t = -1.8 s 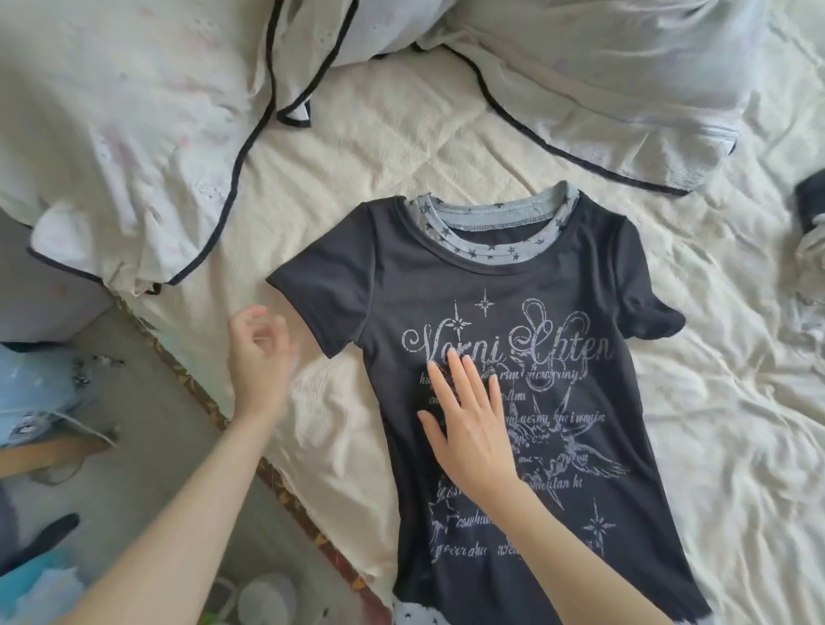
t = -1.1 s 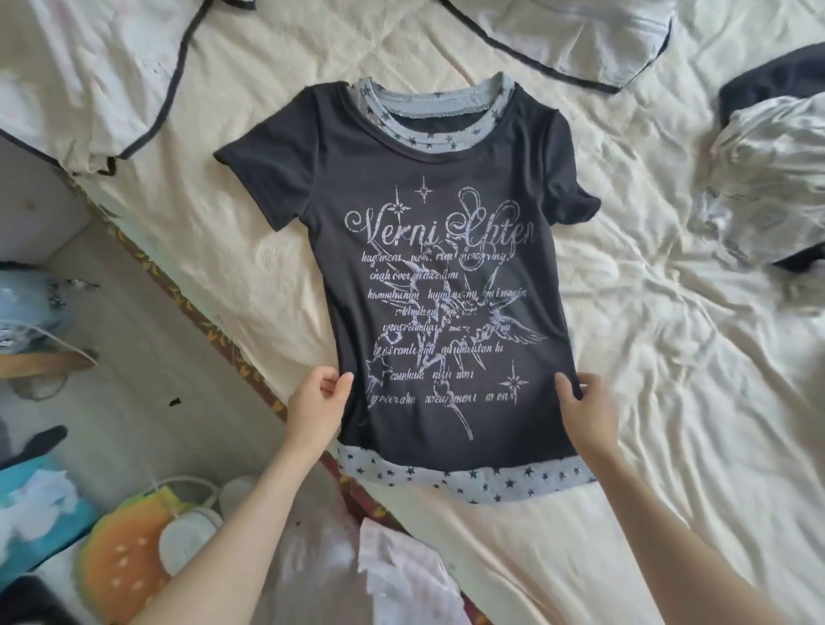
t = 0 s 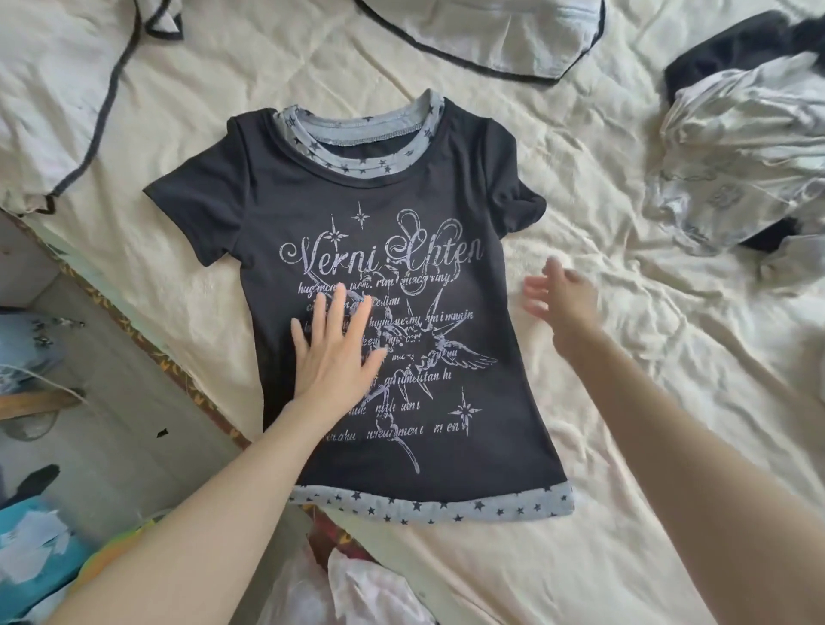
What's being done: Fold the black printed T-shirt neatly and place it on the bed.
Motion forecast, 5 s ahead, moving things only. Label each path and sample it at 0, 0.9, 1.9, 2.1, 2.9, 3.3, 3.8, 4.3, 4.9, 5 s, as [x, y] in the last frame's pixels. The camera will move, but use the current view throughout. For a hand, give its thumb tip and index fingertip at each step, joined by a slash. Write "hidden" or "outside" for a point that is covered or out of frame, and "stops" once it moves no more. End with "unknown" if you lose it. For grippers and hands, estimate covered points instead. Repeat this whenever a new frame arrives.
black printed T-shirt with star trim: [384, 320] [384, 306] [392, 310] [394, 300] [391, 310] [388, 319] [401, 328] [379, 306] stops
left hand: [380, 345]/[362, 291] [396, 344]/[380, 284] [470, 123]/[440, 151] [478, 122]/[472, 131] [458, 165]/[438, 125] [406, 249]/[416, 212] [200, 215]/[171, 182] [200, 165]/[186, 151] [267, 238]/[256, 249] [266, 245]/[260, 256]
right hand: [547, 260]/[535, 278] [520, 187]/[502, 171] [490, 235]/[507, 240] [500, 239]/[518, 238] [485, 251]/[512, 239] [456, 281]/[470, 248] [306, 290]/[309, 247] [297, 290]/[295, 246] [285, 206]/[275, 170] [266, 198]/[249, 157]

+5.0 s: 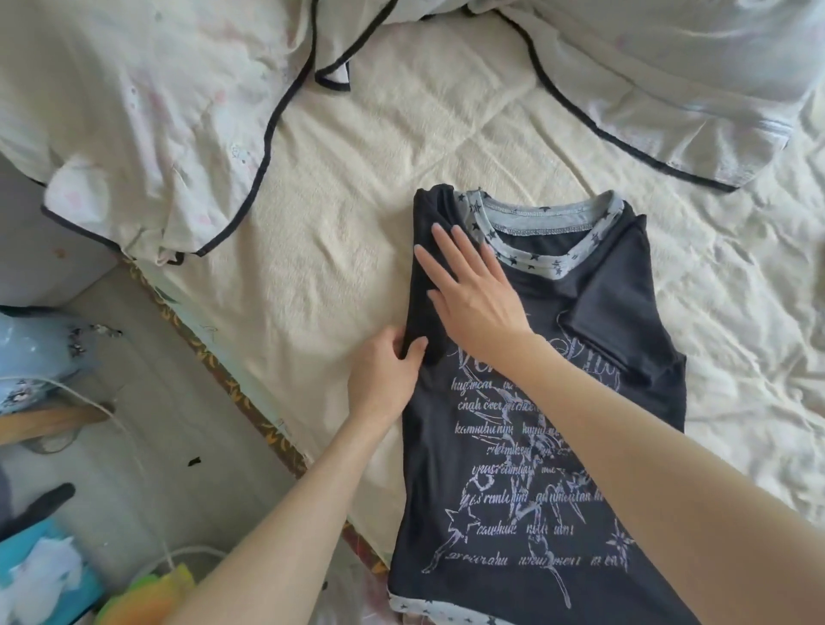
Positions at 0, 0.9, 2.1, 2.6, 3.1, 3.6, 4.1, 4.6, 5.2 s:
black printed T-shirt with star trim: [541, 412] [537, 425] [557, 545] [601, 520] [535, 389] [549, 390] [534, 375] [533, 372] [529, 368]
left hand: [421, 331]/[413, 344] [411, 481]/[402, 478] outside [389, 576]/[399, 573] [405, 392]/[394, 390] [375, 306]/[371, 308] [400, 282]/[388, 278] [370, 264]/[364, 272] [409, 409]/[390, 421]
right hand: [435, 286]/[422, 238] [517, 518]/[519, 466] outside [816, 577]/[801, 573] [692, 392]/[694, 382] [714, 304]/[714, 307] [664, 298]/[687, 282] [697, 289]/[687, 290] [537, 472]/[529, 427]

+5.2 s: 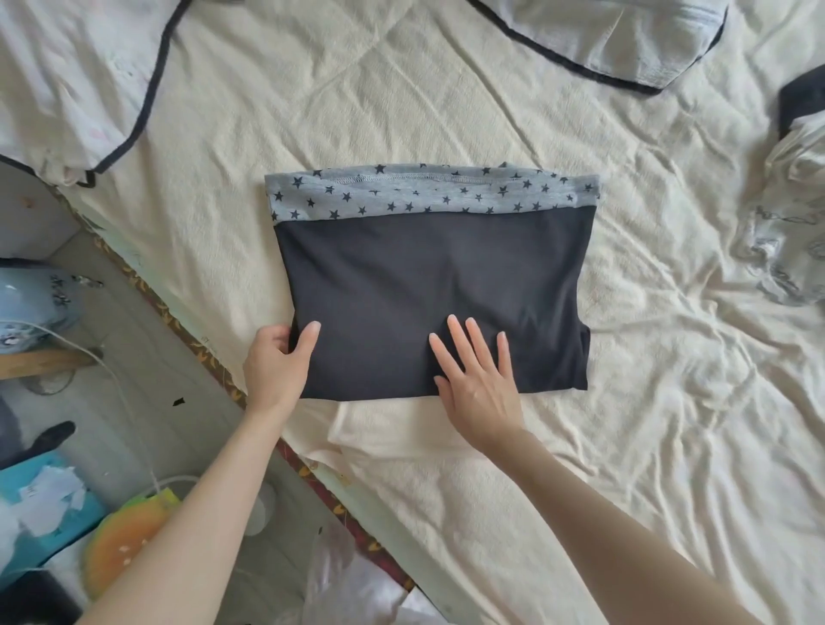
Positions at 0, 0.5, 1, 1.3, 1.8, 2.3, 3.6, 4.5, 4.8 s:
black printed T-shirt with star trim: [436, 283] [495, 284] [510, 283] [511, 286] [499, 333] [534, 344] [580, 435] outside outside
left hand: [312, 320]/[297, 333] [470, 271]/[455, 276] [483, 340]/[482, 326] [466, 369]/[454, 374] [475, 447]/[466, 456] [500, 250]/[475, 222] [548, 328]/[523, 294] outside outside
right hand: [443, 382]/[438, 341] [555, 358]/[547, 336] [591, 348]/[586, 349] [585, 373]/[582, 379] [554, 393]/[550, 388] [610, 404]/[597, 414] [695, 539]/[693, 529] outside outside

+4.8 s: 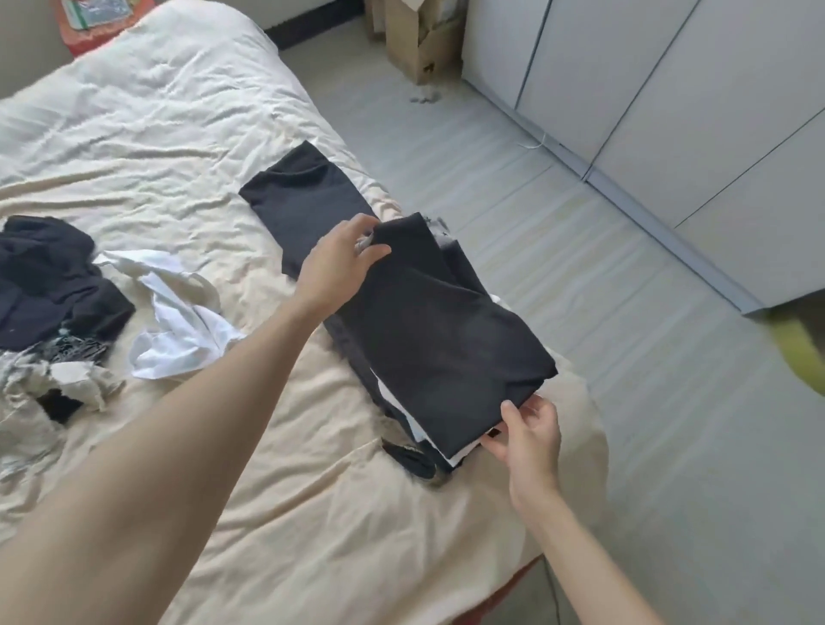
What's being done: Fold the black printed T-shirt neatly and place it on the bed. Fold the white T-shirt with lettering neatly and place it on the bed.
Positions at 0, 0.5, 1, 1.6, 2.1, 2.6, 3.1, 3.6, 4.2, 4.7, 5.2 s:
white T-shirt with pink lettering: [174, 322] [174, 322] [174, 322] [174, 322] [174, 322] [151, 347] outside outside hidden hidden hidden
left hand: [385, 242]/[377, 226] [412, 272]/[404, 233] [436, 319]/[434, 276] [256, 475]/[245, 437] [209, 509]/[182, 472] [170, 495]/[171, 476] outside unknown
right hand: [505, 404]/[510, 397] [518, 404]/[532, 406] [442, 383]/[459, 333] [327, 452]/[316, 405] [229, 357]/[210, 329] [192, 384]/[190, 386] outside unknown

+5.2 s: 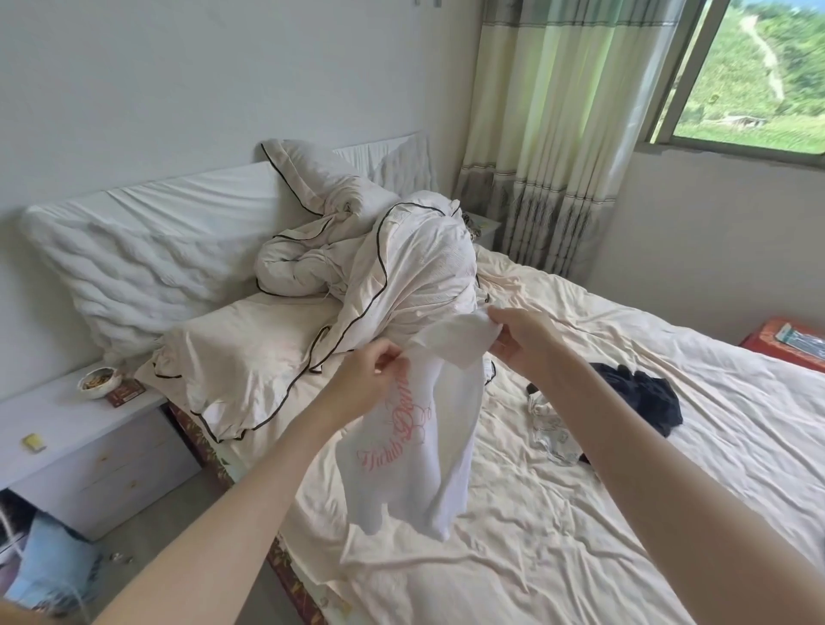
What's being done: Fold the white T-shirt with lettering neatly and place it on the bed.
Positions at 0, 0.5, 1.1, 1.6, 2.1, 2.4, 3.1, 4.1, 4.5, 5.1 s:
white T-shirt with pink lettering: [415, 425] [399, 476] [410, 459] [434, 461] [407, 420] [396, 425] [378, 430] outside outside [386, 487]
left hand: [406, 360]/[408, 361] [414, 377]/[415, 375] [392, 381]/[386, 361] [396, 366]/[395, 369] [371, 381]/[355, 396] [300, 379]/[292, 383] [281, 352]/[291, 355] outside [286, 503]/[287, 511] [336, 384]/[332, 388]
right hand: [483, 314]/[485, 314] [427, 357]/[425, 372] [423, 344]/[424, 345] [431, 348]/[428, 349] [451, 292]/[447, 309] [464, 285]/[475, 304] [488, 310]/[488, 319] [527, 600]/outside [489, 471]/[506, 509] [431, 390]/[430, 395]

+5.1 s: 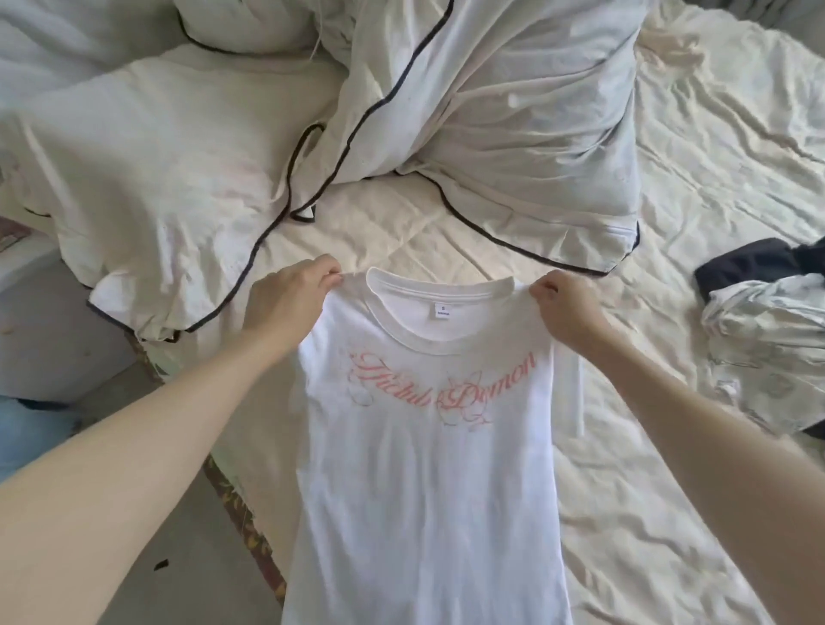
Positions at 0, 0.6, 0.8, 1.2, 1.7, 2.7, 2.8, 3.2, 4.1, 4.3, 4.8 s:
white T-shirt with pink lettering: [432, 451] [422, 398] [422, 403] [423, 420] [405, 413] [411, 424] [415, 422] [419, 416] [422, 431] [423, 428] [429, 413]
left hand: [332, 266]/[326, 271] [318, 275]/[320, 276] [317, 288]/[320, 297] [318, 277]/[308, 285] [297, 299]/[282, 302] [325, 387]/[328, 356] [325, 387]/[329, 357] [322, 391]/[339, 365] [423, 384]/[423, 347] [427, 386]/[422, 347] [418, 374]/[426, 341]
right hand: [536, 285]/[530, 293] [484, 286]/[492, 269] [394, 361]/[399, 333] [352, 391]/[359, 354] [311, 398]/[329, 366] [338, 304]/[354, 289] [326, 289]/[341, 296] [336, 282]/[342, 292] [542, 384]/[539, 400] [547, 379]/[553, 386] [468, 366]/[478, 368]

